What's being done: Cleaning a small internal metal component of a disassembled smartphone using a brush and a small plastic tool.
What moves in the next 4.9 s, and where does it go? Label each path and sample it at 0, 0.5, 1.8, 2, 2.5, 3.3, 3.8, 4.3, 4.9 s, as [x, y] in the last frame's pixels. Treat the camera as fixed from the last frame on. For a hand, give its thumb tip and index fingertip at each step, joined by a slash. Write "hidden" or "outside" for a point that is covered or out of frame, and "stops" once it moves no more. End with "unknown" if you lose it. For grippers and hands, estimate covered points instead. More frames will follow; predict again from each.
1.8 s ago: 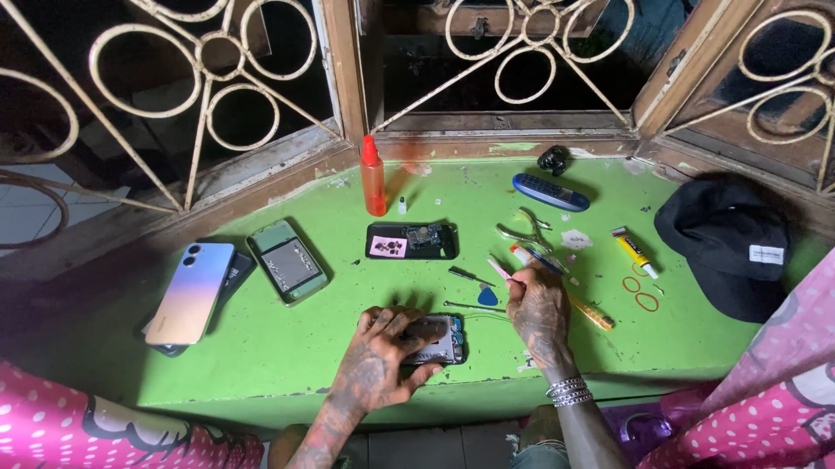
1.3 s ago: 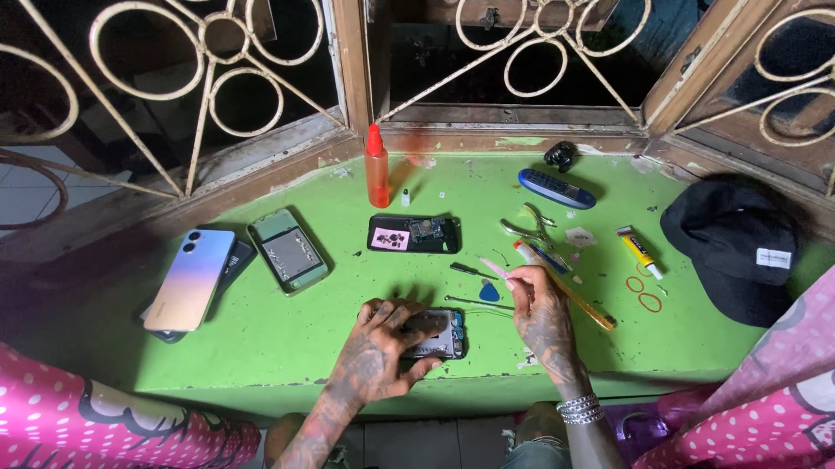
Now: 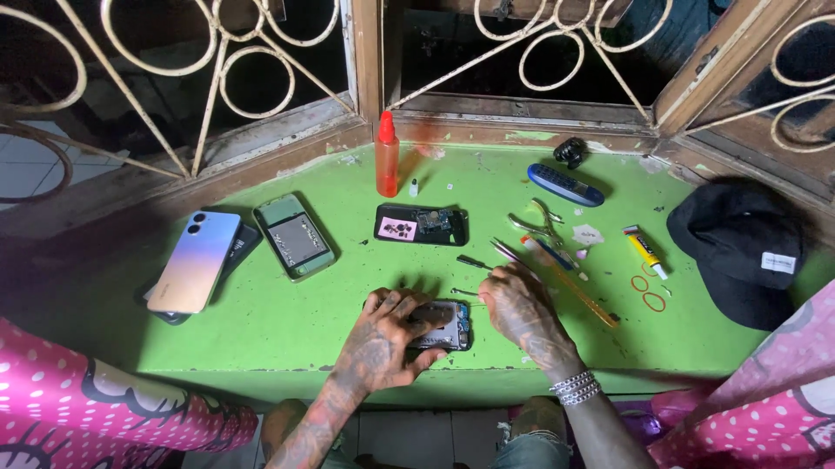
thin metal spudger: [478, 293] hidden [503, 291] stops
left hand: [442, 355]/[441, 319] [443, 356]/[441, 319] [464, 375]/[469, 313] [465, 374]/[468, 313] stops

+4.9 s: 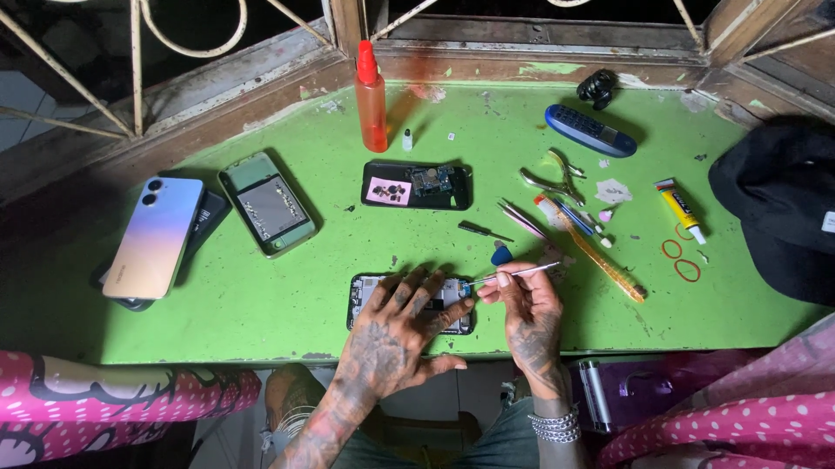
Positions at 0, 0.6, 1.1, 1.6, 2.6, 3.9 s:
left hand: [468, 364]/[472, 294] [473, 370]/[471, 295] [488, 368]/[465, 287] [481, 364]/[465, 286] stops

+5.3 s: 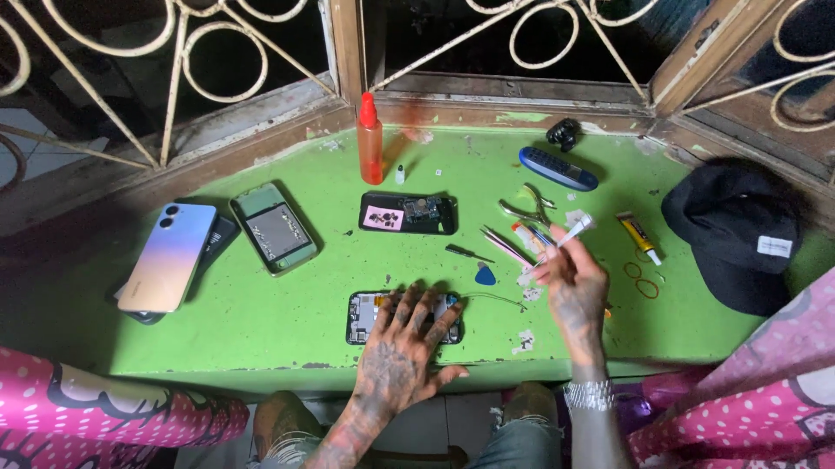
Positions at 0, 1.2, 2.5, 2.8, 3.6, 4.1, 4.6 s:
disassembled smartphone body: [404, 318] [411, 315] [410, 308] [410, 300] stops
thin metal spudger: [555, 249] hidden [510, 234] stops
left hand: [473, 371]/[458, 299] [403, 291]/[403, 293] [432, 341]/[435, 294] [435, 322]/[438, 280] [418, 287]/[423, 276] stops
right hand: [546, 255]/[552, 226] [470, 254]/[468, 245] [460, 274]/[461, 257] [462, 269]/[463, 255] [458, 266]/[460, 254] [456, 269]/[457, 255] [451, 273]/[456, 249]

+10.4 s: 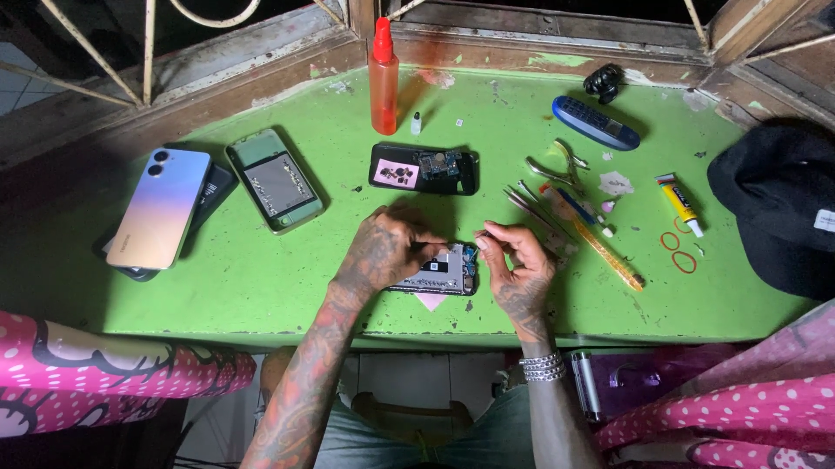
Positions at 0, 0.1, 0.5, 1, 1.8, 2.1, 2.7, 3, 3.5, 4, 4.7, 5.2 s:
left hand: [439, 251]/[443, 243] [439, 250]/[443, 242] [440, 252]/[443, 244] [438, 250]/[444, 244] [437, 252]/[443, 245] [438, 252]/[443, 245] [440, 250]/[442, 245] [440, 252]/[442, 245] [438, 252]/[442, 244] [452, 270]/[447, 244] [441, 300]/[437, 250] [446, 301]/[441, 248]
right hand: [480, 237]/[485, 223] [477, 238]/[486, 225] [471, 241]/[491, 226] [492, 232]/[506, 215] [486, 234]/[498, 216] [485, 235]/[497, 217] [484, 237]/[485, 223] [483, 239]/[483, 221] [483, 242]/[480, 224] [481, 241]/[479, 222] [486, 241]/[482, 221] [486, 241]/[482, 229]

